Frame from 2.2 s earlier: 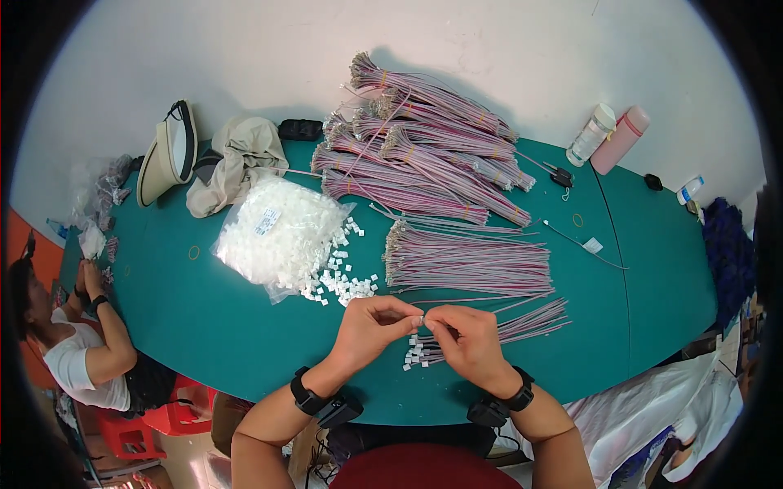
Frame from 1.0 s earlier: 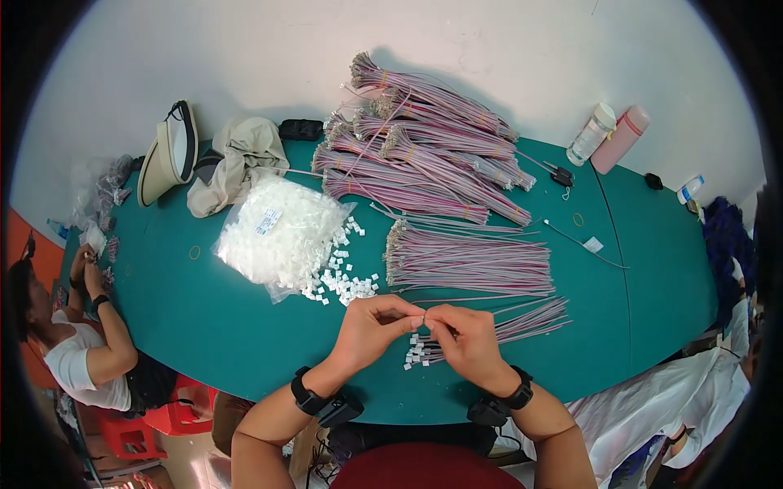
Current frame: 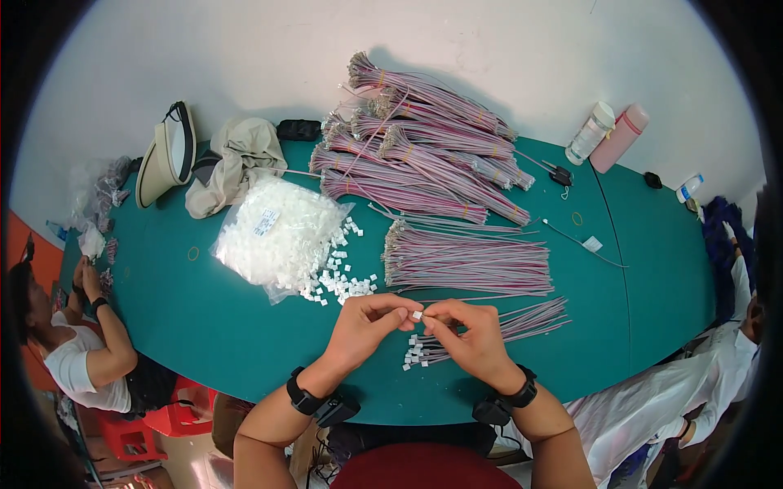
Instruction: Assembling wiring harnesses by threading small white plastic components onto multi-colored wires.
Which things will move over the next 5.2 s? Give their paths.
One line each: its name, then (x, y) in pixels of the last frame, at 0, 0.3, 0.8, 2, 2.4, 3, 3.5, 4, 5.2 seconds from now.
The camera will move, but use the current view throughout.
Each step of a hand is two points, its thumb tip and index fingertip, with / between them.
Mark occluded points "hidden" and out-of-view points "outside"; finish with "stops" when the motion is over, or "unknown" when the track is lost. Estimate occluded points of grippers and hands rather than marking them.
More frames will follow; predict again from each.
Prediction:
left hand: (408, 312)/(418, 304) (414, 321)/(416, 314) (377, 303)/(378, 290) (408, 307)/(415, 316) (410, 310)/(412, 314) (414, 315)/(415, 309) (409, 308)/(418, 297) (408, 305)/(417, 298) (412, 318)/(415, 307)
right hand: (430, 321)/(426, 313) (434, 326)/(434, 321) (430, 311)/(430, 298) (439, 312)/(434, 304) (432, 322)/(429, 309) (429, 316)/(429, 310) (436, 315)/(436, 311) stops

